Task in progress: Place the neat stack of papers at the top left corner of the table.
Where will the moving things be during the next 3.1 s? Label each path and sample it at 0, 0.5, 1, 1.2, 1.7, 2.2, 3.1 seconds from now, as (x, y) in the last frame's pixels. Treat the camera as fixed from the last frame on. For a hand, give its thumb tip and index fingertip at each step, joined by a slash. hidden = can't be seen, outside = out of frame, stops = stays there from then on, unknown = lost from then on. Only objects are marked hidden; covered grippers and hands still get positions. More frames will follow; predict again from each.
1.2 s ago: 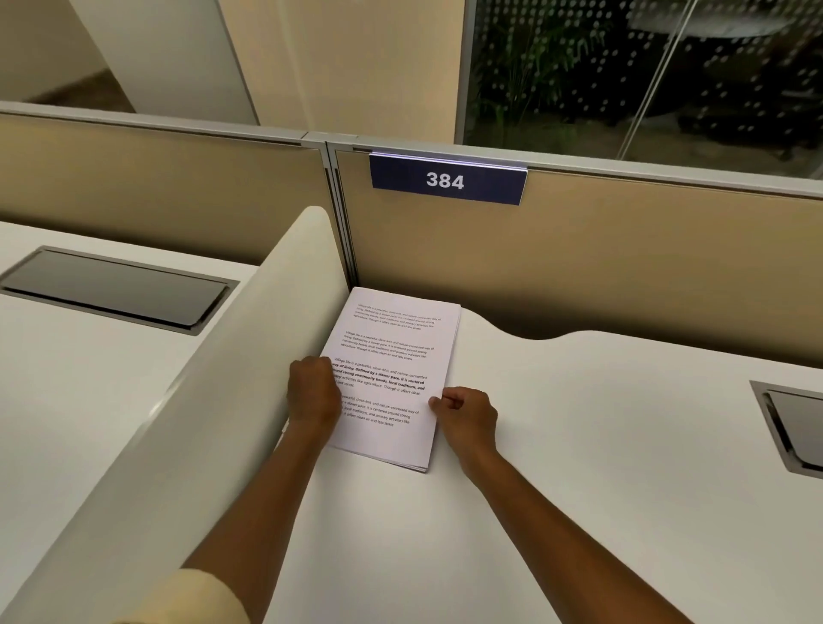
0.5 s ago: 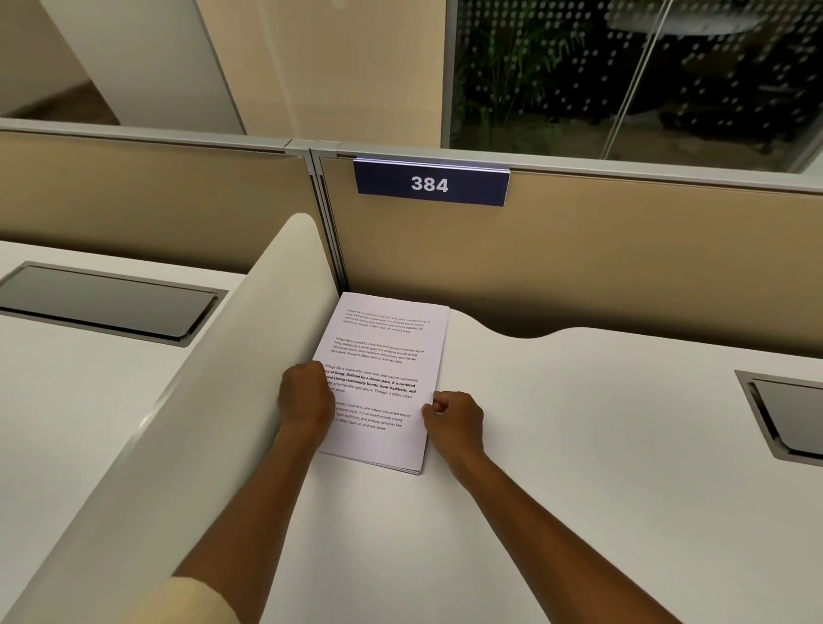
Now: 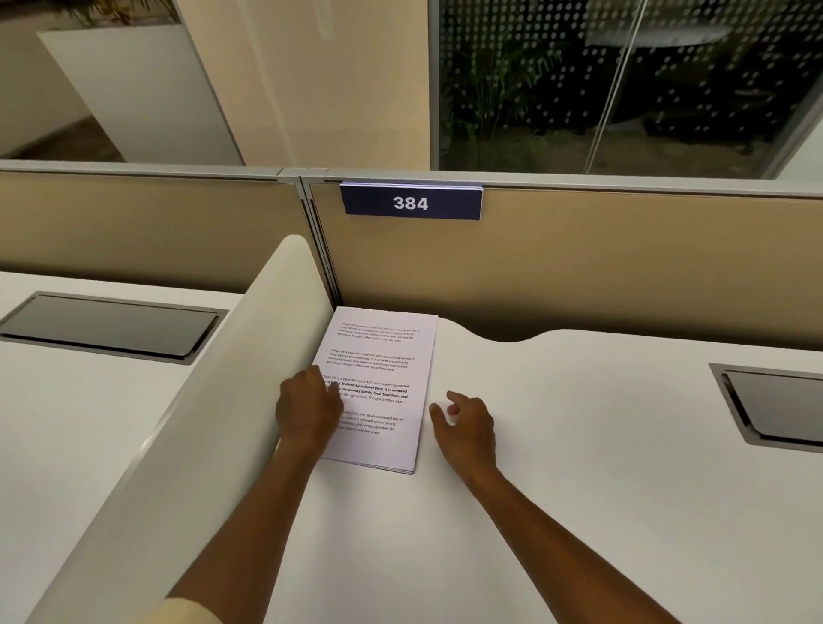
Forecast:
left hand: (331, 385)/(319, 383) (469, 418)/(429, 388) (698, 502)/(608, 427) (643, 512)/(559, 448) (377, 502)/(354, 450) (378, 477)/(372, 432) (388, 466)/(396, 437)
right hand: (434, 405)/(450, 393) (580, 425)/(600, 394) outside (800, 541)/(799, 474) (504, 457)/(523, 414) (428, 391)/(444, 365) (409, 335)/(428, 310)

